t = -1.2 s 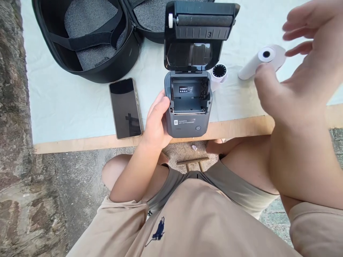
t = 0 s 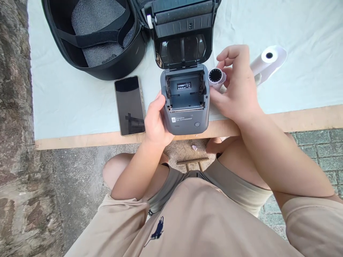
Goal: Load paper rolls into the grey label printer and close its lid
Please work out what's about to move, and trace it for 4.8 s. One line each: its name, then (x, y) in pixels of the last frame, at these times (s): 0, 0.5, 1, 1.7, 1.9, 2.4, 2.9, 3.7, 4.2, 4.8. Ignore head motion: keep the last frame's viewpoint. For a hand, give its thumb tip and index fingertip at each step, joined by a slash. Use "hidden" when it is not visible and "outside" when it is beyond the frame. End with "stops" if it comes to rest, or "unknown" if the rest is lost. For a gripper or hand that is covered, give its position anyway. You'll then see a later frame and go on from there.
grey label printer: (185, 95) (186, 95) (188, 97) (189, 98) (189, 98) (191, 97) (190, 96) (192, 100) (192, 99) (190, 95)
paper roll with wide black core: (216, 79) (214, 76) (208, 82) (195, 80) (194, 80) (196, 91) (198, 96) (203, 91) (203, 86) (189, 97)
left hand: (161, 93)/(177, 91) (162, 92)/(178, 90) (167, 91)/(180, 89) (172, 93)/(180, 91) (170, 92)/(181, 90) (174, 91)/(181, 87) (175, 90)/(182, 89) (176, 90)/(184, 91) (179, 90)/(185, 90) (172, 90)/(182, 89)
right hand: (206, 89)/(215, 64) (203, 87)/(205, 67) (205, 90)/(200, 74) (205, 84)/(195, 84) (202, 89)/(201, 84) (200, 98)/(187, 87) (201, 93)/(194, 87) (205, 96)/(191, 83) (197, 88)/(194, 77) (191, 107)/(191, 108)

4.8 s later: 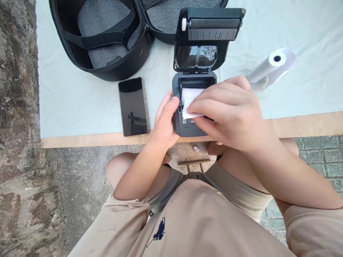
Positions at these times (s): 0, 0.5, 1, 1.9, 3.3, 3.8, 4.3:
grey label printer: (194, 99) (192, 95) (196, 102) (195, 102) (191, 110) (191, 108) (192, 106)
paper roll with wide black core: (193, 101) (193, 101) (200, 121) (196, 122) (203, 113) hidden hidden
left hand: (176, 93)/(186, 92) (189, 105)/(185, 89) (196, 112)/(189, 93) (163, 88)/(188, 89) (173, 92)/(184, 90) unknown
right hand: (195, 111)/(194, 112) (199, 104)/(202, 78) unknown

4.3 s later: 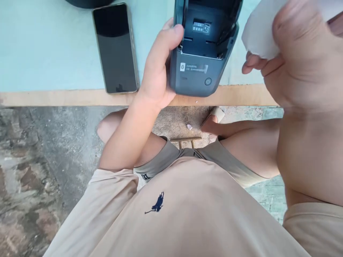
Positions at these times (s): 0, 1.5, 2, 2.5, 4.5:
grey label printer: (203, 43) (199, 13) (193, 13) (195, 18) (205, 6)
white paper roll with narrow core: hidden hidden outside hidden (202, 37)
left hand: (176, 22)/(201, 25) (178, 5)/(180, 2) outside/(182, 3) (180, 9)/(183, 7) (206, 43)/(190, 1)

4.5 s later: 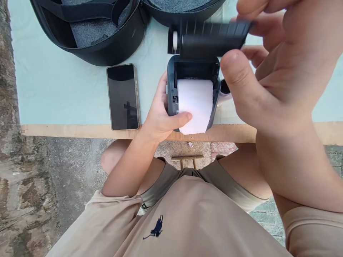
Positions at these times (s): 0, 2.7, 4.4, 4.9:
white paper roll with narrow core: (195, 96) (194, 96) (267, 57) (272, 52)
left hand: (196, 111)/(184, 73) (173, 86)/(191, 81) (171, 82)/(186, 86) (167, 81)/(183, 90)
right hand: (229, 59)/(226, 12) (241, 31)/outside (253, 75)/(277, 11) (233, 92)/(217, 82)

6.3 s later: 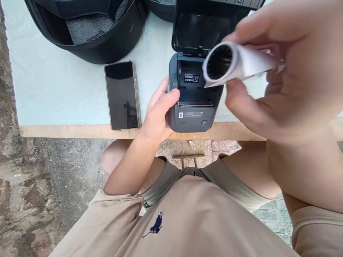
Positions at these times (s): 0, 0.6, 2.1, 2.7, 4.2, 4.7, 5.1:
grey label printer: (195, 87) (193, 89) (198, 88) (194, 89) (192, 86) (195, 80) (195, 81)
paper roll with wide black core: hidden (199, 82) (199, 99) (195, 116) (189, 117) (191, 99) (195, 86)
left hand: (178, 84)/(189, 77) (180, 86)/(187, 77) (197, 113)/(182, 63) (192, 108)/(178, 62) (155, 69)/(186, 67) (153, 66)/(184, 61) (164, 70)/(194, 76)

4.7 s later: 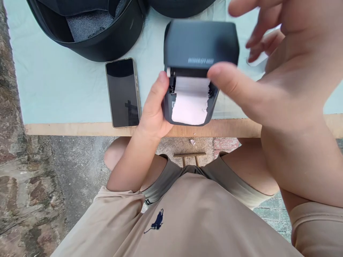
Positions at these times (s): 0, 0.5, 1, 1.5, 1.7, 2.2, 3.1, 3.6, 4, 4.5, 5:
grey label printer: (196, 75) (195, 76) (196, 78) (189, 76) (189, 75) (189, 75) (190, 76) (190, 76) (189, 78) (193, 80) (191, 77)
white paper roll with narrow core: (258, 57) (258, 57) (258, 57) (258, 57) (258, 57) (258, 57) (275, 40) (258, 44) (237, 50) hidden hidden
paper roll with wide black core: (191, 95) (195, 81) (198, 84) (303, 28) (279, 30) (235, 55) (233, 60) (233, 60) hidden hidden hidden
left hand: (153, 61)/(184, 55) (164, 65)/(194, 71) (174, 72)/(193, 75) (162, 66)/(193, 66) (159, 62)/(191, 59) (158, 64)/(184, 56) (152, 66)/(179, 53) (162, 66)/(185, 60) (159, 68)/(189, 72) (178, 72)/(189, 73) (163, 61)/(183, 69)

